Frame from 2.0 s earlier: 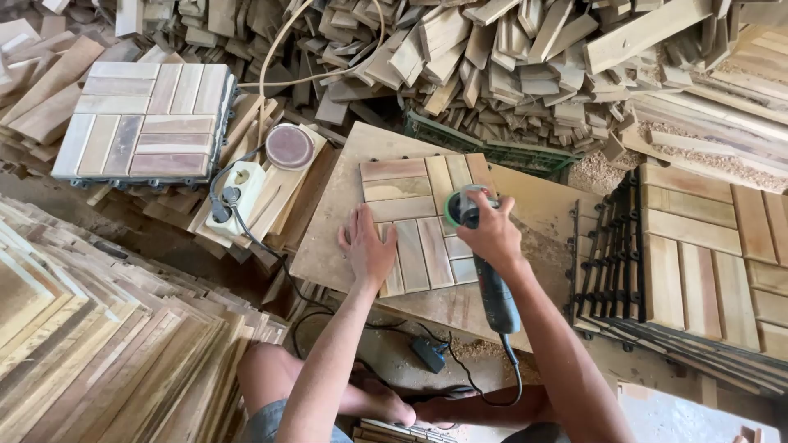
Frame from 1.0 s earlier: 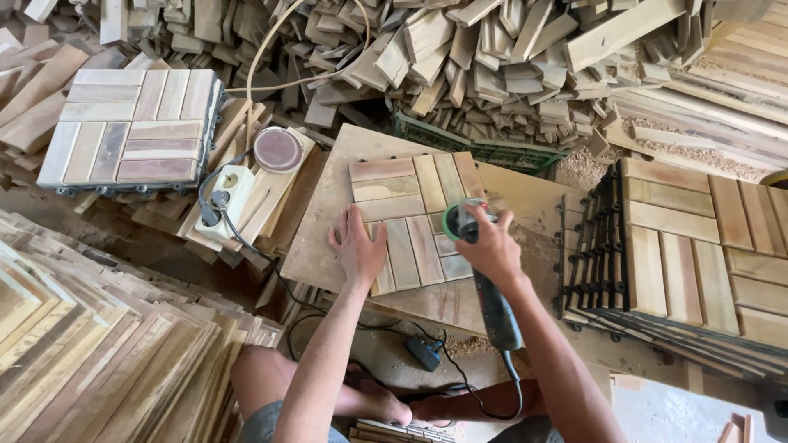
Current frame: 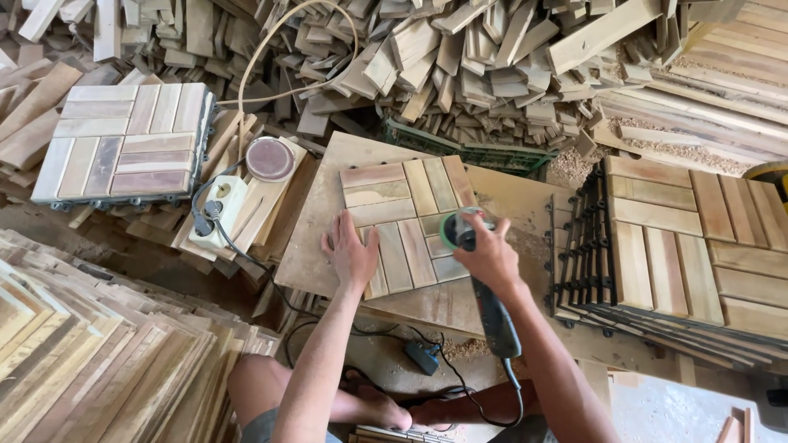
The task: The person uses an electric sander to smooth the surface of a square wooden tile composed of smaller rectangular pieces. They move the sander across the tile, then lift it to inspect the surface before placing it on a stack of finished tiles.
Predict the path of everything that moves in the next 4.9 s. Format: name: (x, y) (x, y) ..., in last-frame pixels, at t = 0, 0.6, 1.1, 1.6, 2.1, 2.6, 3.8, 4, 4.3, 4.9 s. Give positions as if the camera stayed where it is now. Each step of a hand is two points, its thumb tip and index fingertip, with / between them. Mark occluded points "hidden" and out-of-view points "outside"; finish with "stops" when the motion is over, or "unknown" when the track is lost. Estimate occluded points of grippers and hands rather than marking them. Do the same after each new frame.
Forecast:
electric sander with green pad: (484, 279) (476, 287) (508, 291) (482, 300) (518, 300) (482, 319) (530, 312) (512, 322) (476, 333) (533, 311)
left hand: (376, 231)/(348, 213) (376, 230)/(348, 213) (375, 232)/(347, 213) (375, 231)/(347, 212) (375, 232)/(347, 213) (375, 232)/(347, 213) (373, 232)/(347, 214) (373, 232)/(346, 214) (376, 235)/(345, 214) (384, 256)/(365, 231)
right hand: (460, 255)/(466, 219) (451, 262)/(456, 228) (483, 263)/(494, 229) (453, 274)/(460, 237) (494, 272)/(504, 237) (450, 291)/(453, 255) (506, 281)/(519, 245) (487, 292)/(498, 256) (443, 307)/(445, 267) (507, 280)/(518, 247)

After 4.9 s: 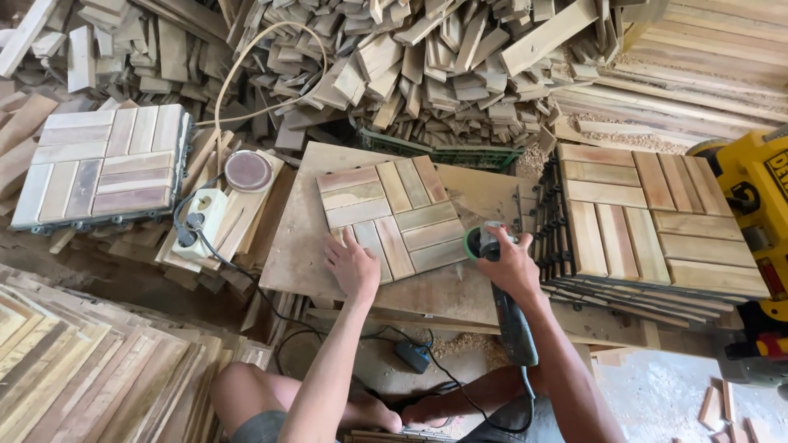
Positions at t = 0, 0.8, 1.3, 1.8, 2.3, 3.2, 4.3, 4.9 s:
electric sander with green pad: (506, 292) (461, 300) (495, 290) (481, 302) (431, 302) (438, 310) (478, 287) (452, 289)
square slatted wooden tile: (392, 219) (364, 230) (362, 226) (352, 227) (358, 231) (380, 246) (395, 251) (401, 245)
left hand: (364, 254)/(344, 232) (351, 209)/(312, 182) (425, 280)/(407, 243) (363, 282)/(337, 248) (319, 216)/(289, 202) (351, 218)/(319, 202) (367, 222)/(334, 205) (353, 228)/(327, 207)
right hand: (480, 265)/(488, 234) (435, 297)/(437, 258) (468, 276)/(479, 238) (454, 286)/(457, 247) (398, 296)/(388, 259) (404, 303)/(398, 267) (452, 264)/(457, 229) (424, 273)/(419, 239)

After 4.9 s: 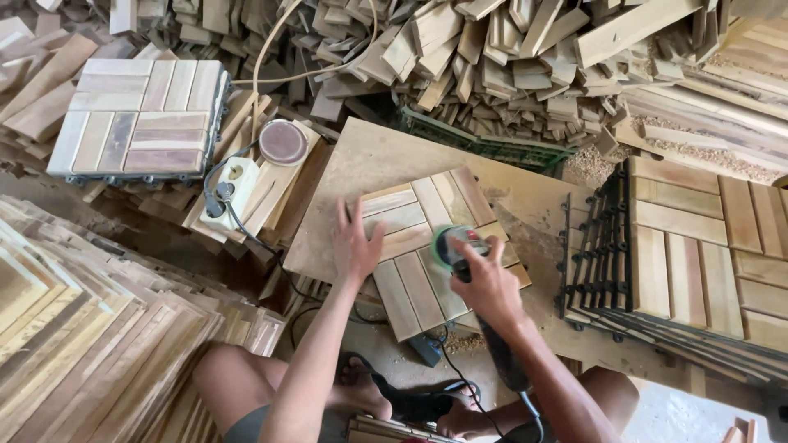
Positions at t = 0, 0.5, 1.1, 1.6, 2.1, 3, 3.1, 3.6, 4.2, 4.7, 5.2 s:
electric sander with green pad: (484, 304) (512, 300) (515, 291) (524, 300) (498, 324) (495, 339) (507, 340) (550, 344) (512, 359) (543, 344) (494, 354)
right hand: (456, 282)/(455, 245) (486, 274)/(492, 238) (491, 265)/(496, 231) (501, 272)/(509, 236) (468, 301)/(468, 264) (460, 327)/(457, 281) (474, 325)/(473, 283) (524, 311)/(536, 273) (480, 341)/(478, 298) (518, 312)/(530, 273) (458, 338)/(457, 293)

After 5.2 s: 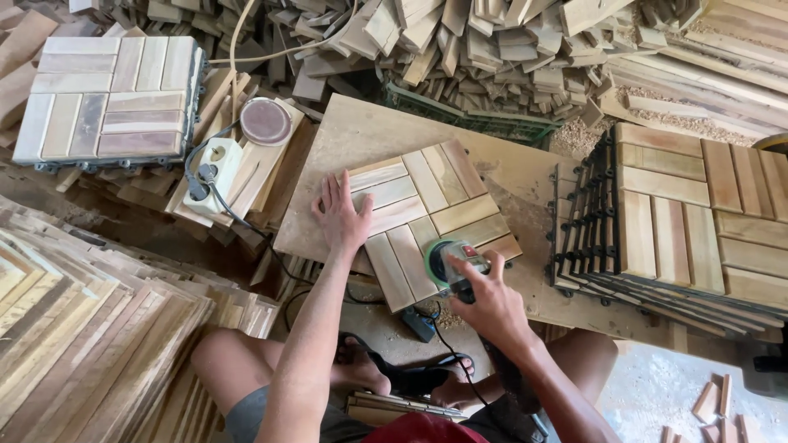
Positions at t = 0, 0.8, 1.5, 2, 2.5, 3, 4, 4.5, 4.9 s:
electric sander with green pad: (488, 319) (498, 246) (402, 214) (412, 199) (462, 188) (484, 176) (397, 195) (473, 178) (482, 179)
square slatted wooden tile: (427, 219) (424, 220) (427, 218) (423, 218) (428, 217) (430, 212) (432, 203) stops
left hand: (371, 199)/(345, 173) (369, 226)/(348, 205) (365, 224)/(358, 220) (367, 224)/(358, 218) (371, 224)/(358, 216) (367, 213)/(351, 193) (370, 199)/(354, 194) (376, 204)/(358, 195) (375, 203)/(358, 195)
right hand: (451, 305)/(450, 262) (468, 221)/(477, 181) (365, 200)/(358, 161) (378, 185)/(371, 148) (433, 169)/(434, 133) (462, 151)/(470, 118) (366, 178)/(357, 142) (447, 157)/(451, 122) (461, 153)/(472, 120)

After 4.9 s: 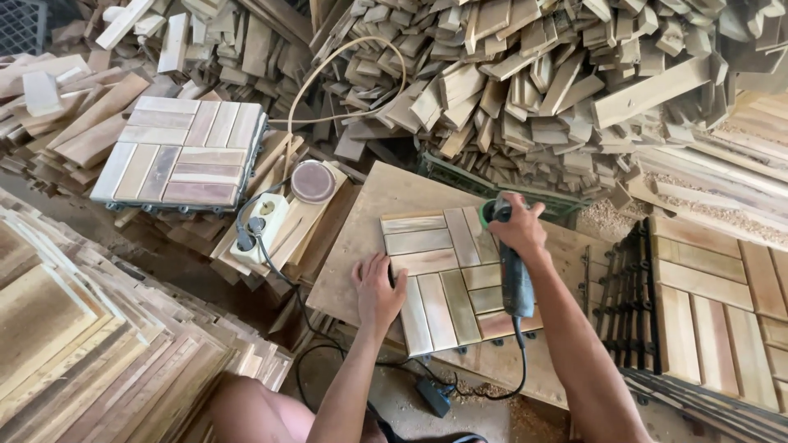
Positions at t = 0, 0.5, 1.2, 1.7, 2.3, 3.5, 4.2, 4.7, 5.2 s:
electric sander with green pad: (511, 255) (440, 276) (484, 277) (503, 274) (443, 294) (441, 308) (527, 307) (443, 323) (524, 321)
left hand: (406, 269)/(390, 260) (382, 266)/(380, 269) (391, 274)/(390, 278) (391, 275)/(390, 280) (380, 285)/(388, 290) (373, 283)/(376, 269) (385, 282)/(391, 274) (375, 260)/(382, 249) (396, 267)/(390, 254)
right hand: (492, 229)/(504, 198) (412, 254)/(411, 220) (460, 255)/(464, 220) (481, 246)/(493, 215) (414, 272)/(412, 237) (408, 287)/(408, 248) (505, 278)/(520, 244) (412, 303)/(410, 263) (503, 290)/(512, 256)

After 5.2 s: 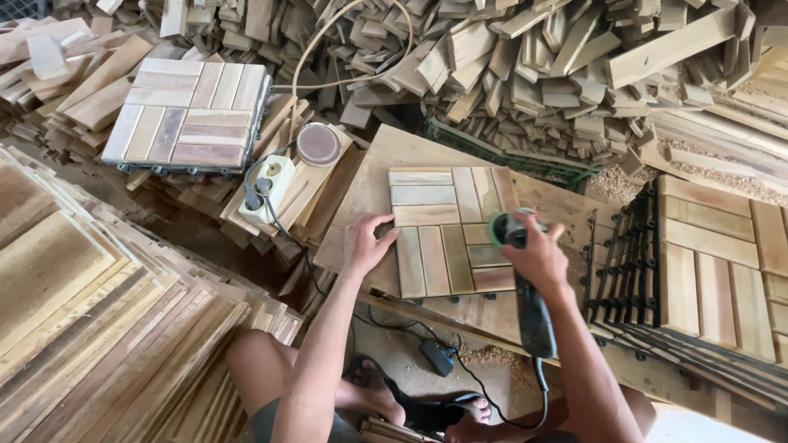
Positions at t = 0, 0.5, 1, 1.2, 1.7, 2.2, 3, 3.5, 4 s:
electric sander with green pad: (527, 282) (483, 292) (456, 303) (490, 300) (530, 300) (450, 319) (510, 323) (468, 333) (542, 327)
right hand: (507, 252)/(517, 219) (460, 264)/(465, 229) (425, 280)/(423, 242) (465, 274)/(468, 238) (510, 270)/(522, 236) (418, 299)/(414, 257) (484, 292)/(497, 256) (431, 313)/(428, 272) (522, 293)/(537, 259)

